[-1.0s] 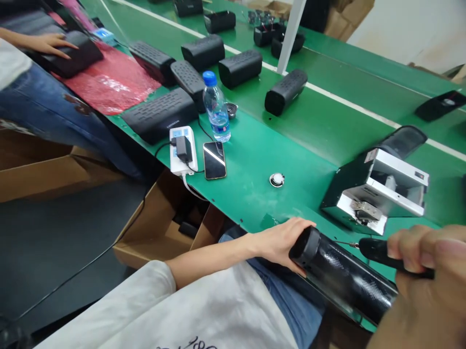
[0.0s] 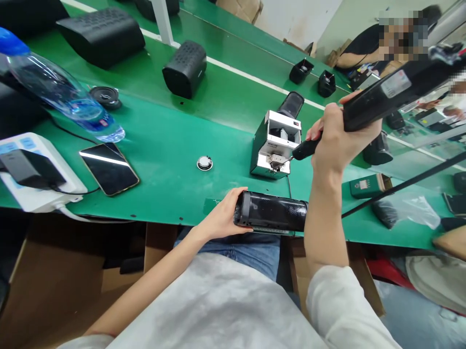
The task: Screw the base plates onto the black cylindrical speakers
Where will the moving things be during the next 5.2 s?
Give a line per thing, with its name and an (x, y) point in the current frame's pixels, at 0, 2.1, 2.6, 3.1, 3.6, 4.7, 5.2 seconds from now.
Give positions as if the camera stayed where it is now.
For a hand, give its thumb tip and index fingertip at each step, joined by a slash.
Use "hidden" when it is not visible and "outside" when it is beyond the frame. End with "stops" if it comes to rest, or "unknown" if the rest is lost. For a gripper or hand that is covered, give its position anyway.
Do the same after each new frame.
black electric screwdriver: (364, 107) hidden (389, 161) (376, 178) (415, 131) (458, 172) (408, 182)
black cylindrical speaker: (274, 211) (272, 212) (272, 213) (274, 212) (274, 212) (275, 213) (251, 206)
left hand: (252, 229)/(250, 188) (251, 227)/(250, 189) (251, 227)/(249, 190) (251, 228)/(250, 190) (250, 228)/(250, 190) (250, 226)/(249, 189) (257, 237)/(262, 196)

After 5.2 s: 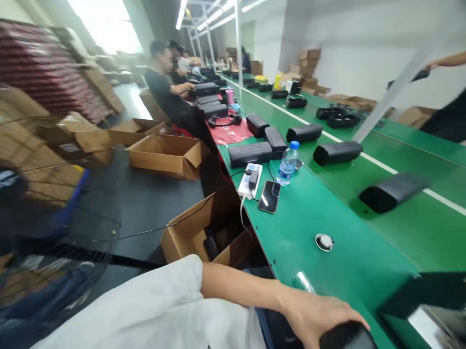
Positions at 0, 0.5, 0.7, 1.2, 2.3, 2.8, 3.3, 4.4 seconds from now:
black cylindrical speaker: (349, 339) outside outside outside outside hidden hidden outside
left hand: outside/(378, 348) outside/(362, 312) outside/(364, 316) outside/(361, 314) outside/(373, 312) unknown

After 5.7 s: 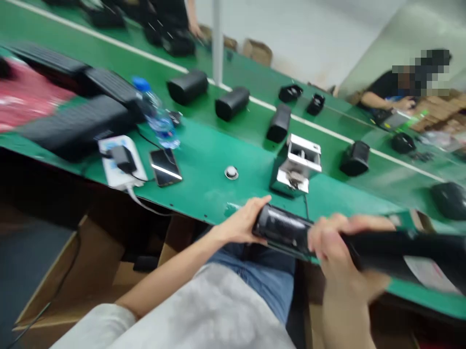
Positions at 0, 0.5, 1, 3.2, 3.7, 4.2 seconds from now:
black electric screwdriver: hidden (400, 188) (405, 171) (425, 272) (382, 247) (382, 247)
clear water bottle with blue cap: (157, 116) (157, 116) (157, 116) hidden hidden (281, 240)
black cylindrical speaker: (286, 231) (282, 220) (291, 223) (299, 226) stops

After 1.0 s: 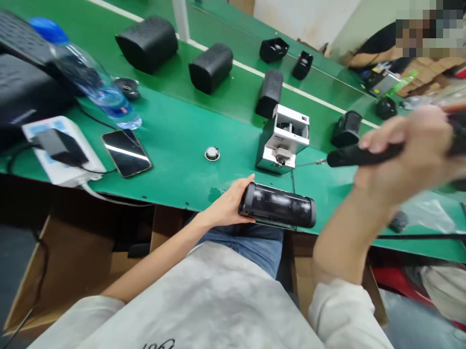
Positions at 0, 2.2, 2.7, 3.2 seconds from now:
black electric screwdriver: (411, 143) (399, 236) (365, 220) (365, 220)
clear water bottle with blue cap: (93, 80) hidden hidden (269, 220)
right hand: (428, 121)/(457, 117) (375, 211)/(364, 208) (340, 204)/(327, 202) (369, 284)/(358, 263)

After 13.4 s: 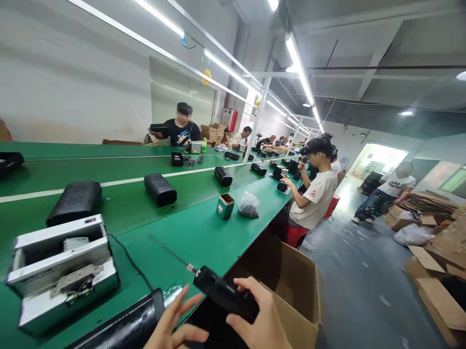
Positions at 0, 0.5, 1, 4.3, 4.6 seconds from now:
black electric screwdriver: (226, 296) (188, 267) (128, 220) hidden (66, 214)
black cylindrical speaker: (124, 328) (124, 328) (124, 328) outside outside

